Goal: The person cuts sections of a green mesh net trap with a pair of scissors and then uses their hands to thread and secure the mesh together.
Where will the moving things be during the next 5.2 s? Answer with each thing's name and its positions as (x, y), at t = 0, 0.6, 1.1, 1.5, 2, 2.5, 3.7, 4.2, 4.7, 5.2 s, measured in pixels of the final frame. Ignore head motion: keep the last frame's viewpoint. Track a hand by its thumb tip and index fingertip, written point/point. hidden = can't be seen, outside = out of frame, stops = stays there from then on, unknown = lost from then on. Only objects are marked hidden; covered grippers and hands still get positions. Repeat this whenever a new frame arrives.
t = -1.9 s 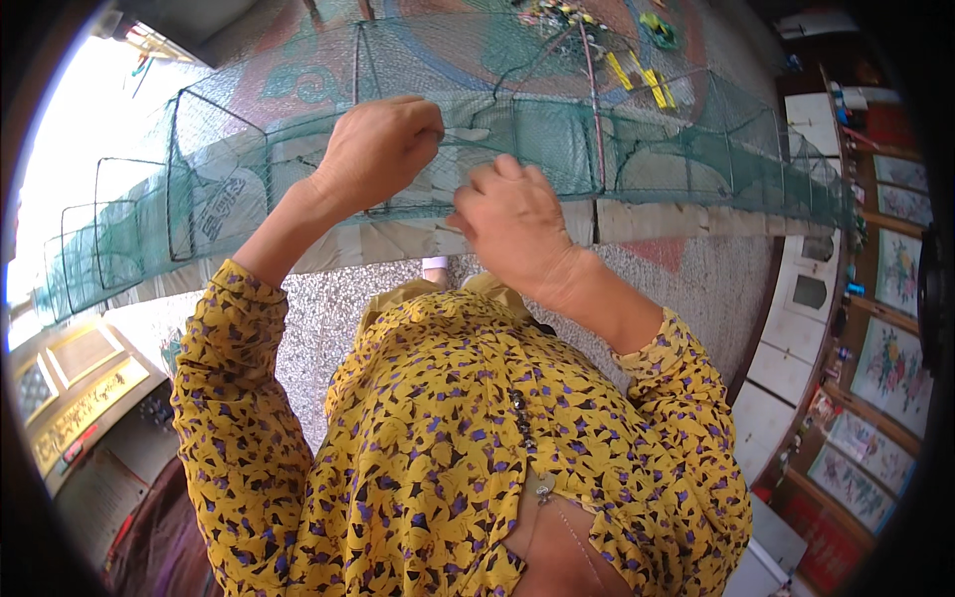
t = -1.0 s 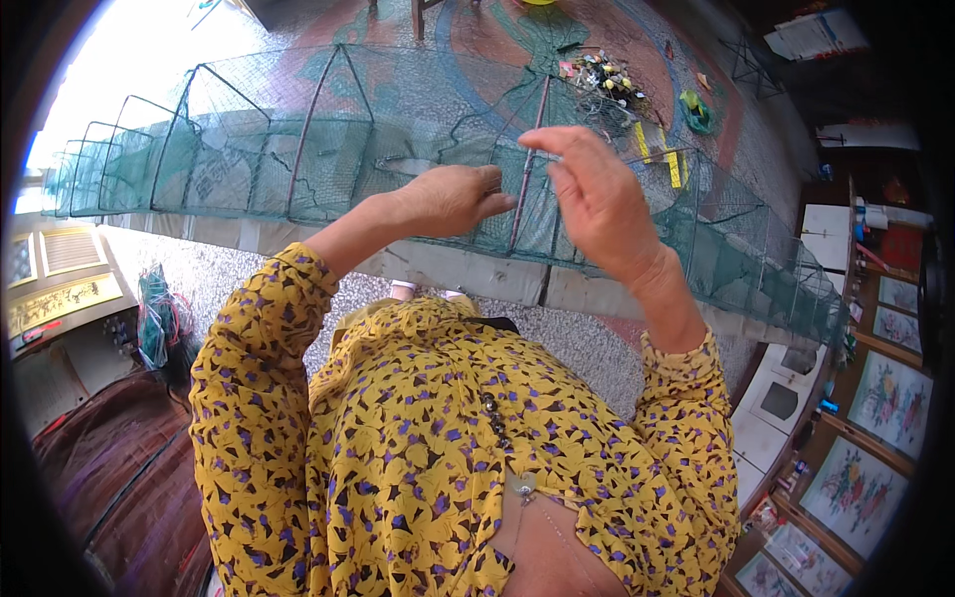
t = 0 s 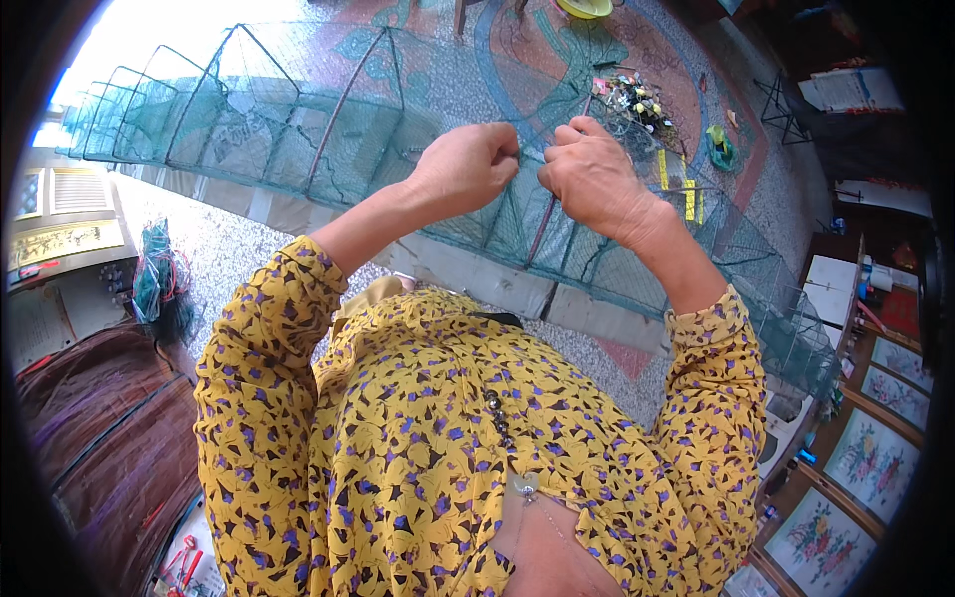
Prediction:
small metal scissors: hidden hidden hidden (530, 59) (537, 61) (537, 56) hidden (468, 101) (448, 107) (568, 164)
left hand: (510, 157)/(503, 159) (461, 92)/(473, 55) (474, 111)/(490, 81) (472, 107)/(501, 81) (412, 122)/(494, 71) (405, 71)/(424, 48) (417, 67)/(429, 58) (451, 140)/(436, 73) (458, 141)/(455, 67) (491, 160)/(534, 108)
right hand: (555, 182)/(560, 191) (586, 88)/(572, 77) (489, 63)/(508, 51) (539, 68)/(525, 53) (547, 71)/(531, 56) (533, 58)/(519, 37) (446, 98)/(434, 83) (457, 100)/(456, 89) (464, 106)/(455, 69) (578, 176)/(593, 141)

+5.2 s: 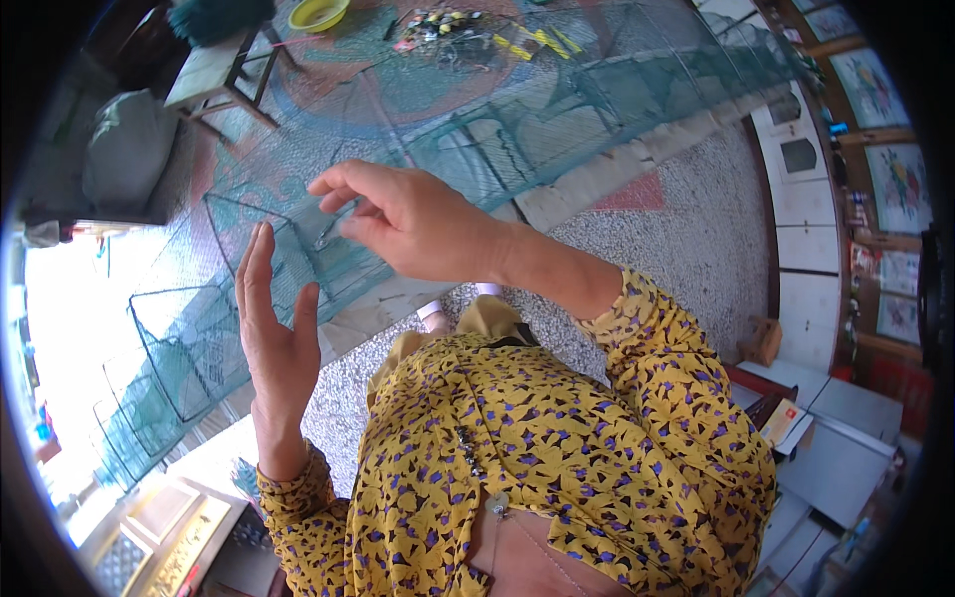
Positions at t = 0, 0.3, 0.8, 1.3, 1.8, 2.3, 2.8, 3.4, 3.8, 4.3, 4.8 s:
small metal scissors: (331, 231) (437, 238) (553, 251) (527, 226) hidden hidden hidden hidden hidden hidden hidden
left hand: (301, 286)/(270, 229) (332, 266)/(322, 211) (346, 135)/(359, 113) (335, 107)/(336, 102) (324, 176)/(324, 172) (328, 221)/(327, 219) (335, 270)/(347, 255) (355, 241)/(378, 201) (370, 207)/(375, 188) (351, 141)/(337, 148) (320, 171)/(325, 180)
right hand: (349, 227)/(325, 191) (424, 228)/(407, 194) (563, 235)/(558, 220) (535, 211)/(527, 200) (371, 236)/(350, 212) (382, 249)/(383, 239) (362, 300)/(354, 291) (387, 140)/(352, 160) (361, 115)/(340, 132) (343, 96)/(321, 110) (361, 149)/(355, 159)

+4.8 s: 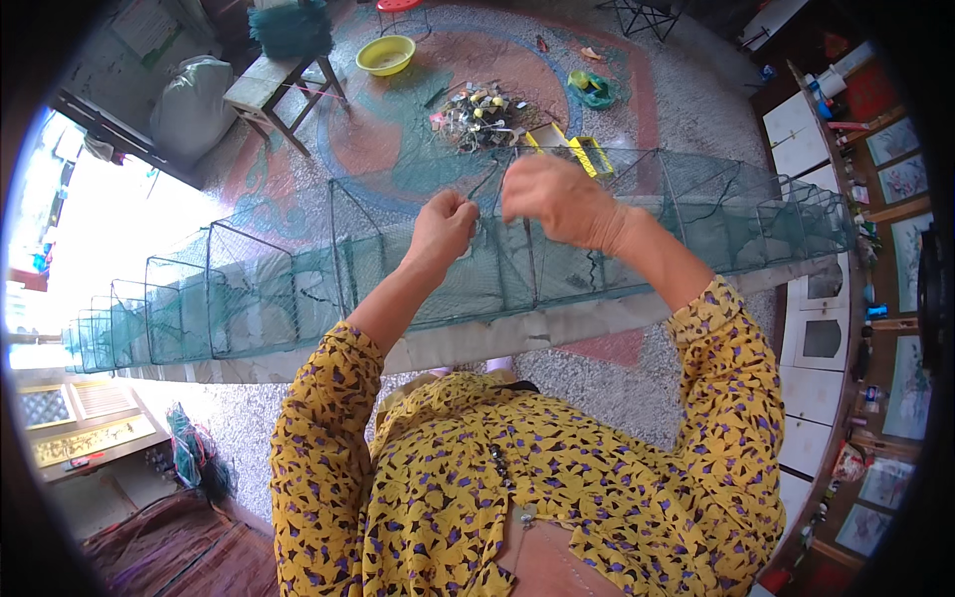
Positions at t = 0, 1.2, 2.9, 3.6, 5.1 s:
left hand: (474, 204)/(472, 213) (407, 217)/(399, 172) (388, 331)/(404, 302) (404, 313)/(424, 292) (402, 308)/(411, 259)
right hand: (528, 206)/(518, 210) (416, 166)/(432, 148) (360, 224)/(363, 232) (382, 203)/(391, 218) (391, 206)/(399, 230)

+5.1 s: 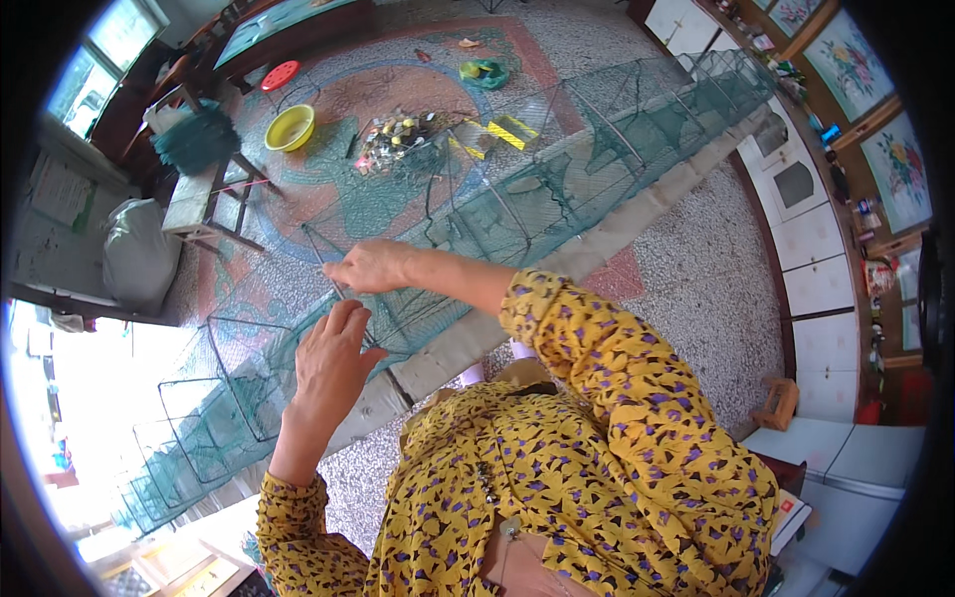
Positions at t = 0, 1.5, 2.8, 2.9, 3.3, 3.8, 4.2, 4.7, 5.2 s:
left hand: (379, 356)/(365, 315) (499, 327)/(506, 296) (605, 145)/(601, 143) (611, 165)/(598, 162) (618, 159)/(612, 158) (615, 147)/(609, 151) (609, 166)/(602, 172) (612, 205)/(633, 176) (618, 189)/(630, 170)
right hand: (331, 274)/(350, 285) (817, 467)/(812, 469) (884, 307)/(881, 293) (877, 273)/(872, 261) (701, 172)/(688, 147) (648, 185)/(646, 174) (656, 191)/(654, 179) (651, 150)/(642, 140) (636, 145)/(636, 145)

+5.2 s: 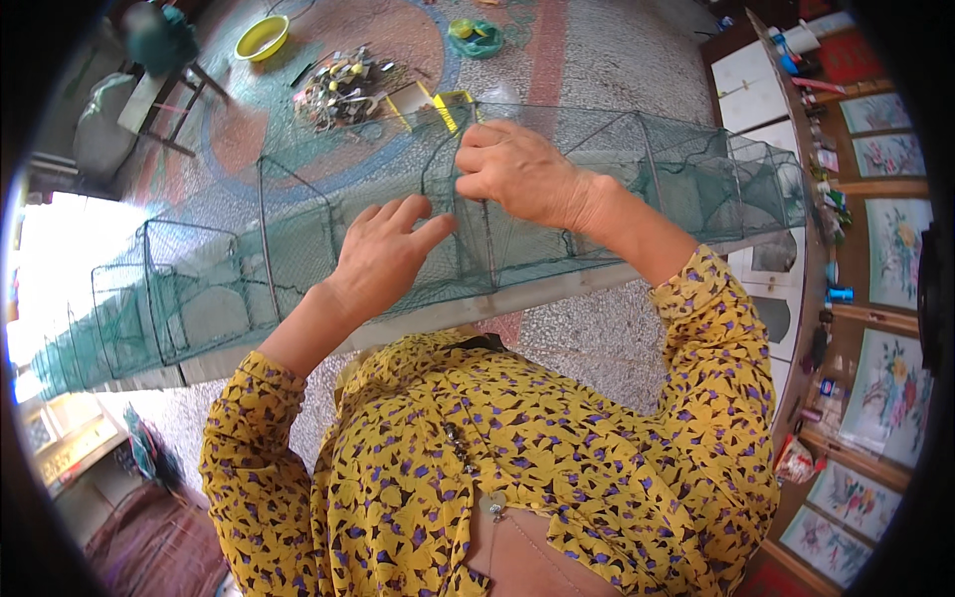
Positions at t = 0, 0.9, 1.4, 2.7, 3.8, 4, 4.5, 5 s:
small metal scissors: hidden (441, 72) (391, 114) hidden hidden hidden (601, 278) (586, 257)
left hand: (417, 242)/(447, 223) (353, 187)/(345, 134) (368, 186)/(366, 164) (361, 306)/(381, 268) (351, 252)/(381, 199) (375, 228)/(401, 184) (489, 131)/(495, 129) (482, 99)/(477, 99)
right hand: (480, 191)/(483, 191) (438, 77)/(432, 66) (395, 134)/(384, 116) (341, 155)/(329, 164) (421, 149)/(413, 147) (488, 183)/(475, 178) (615, 256)/(604, 250) (599, 238)/(587, 232)

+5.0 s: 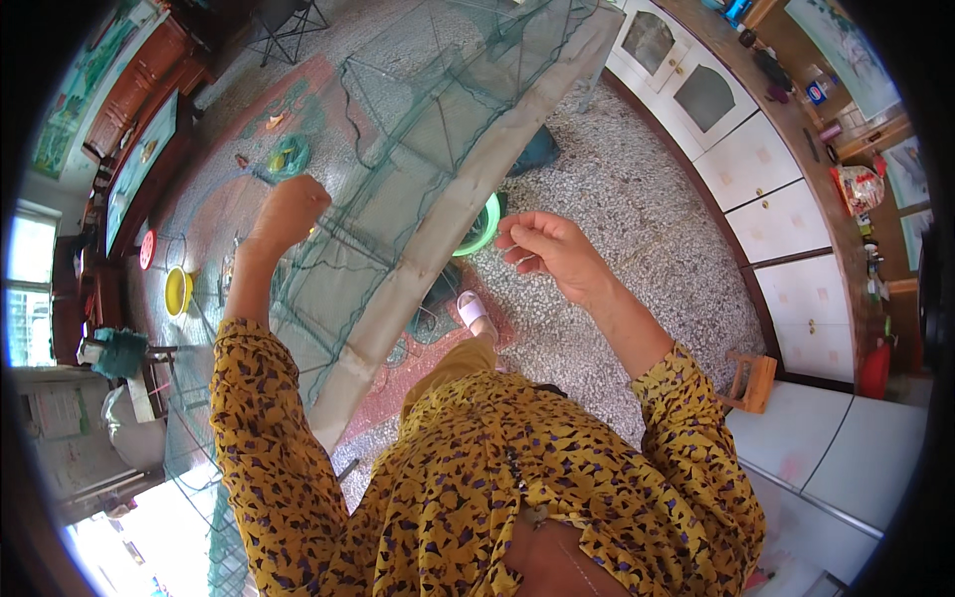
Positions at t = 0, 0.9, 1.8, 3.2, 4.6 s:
left hand: (325, 199)/(323, 199) (385, 327)/(382, 323) (415, 379)/(413, 356) (322, 396)/(279, 380) (306, 466)/(299, 453)
right hand: (515, 230)/(502, 229) (441, 338)/(426, 328) (445, 412)/(427, 409) (284, 286)/(273, 295) (301, 392)/(278, 389)

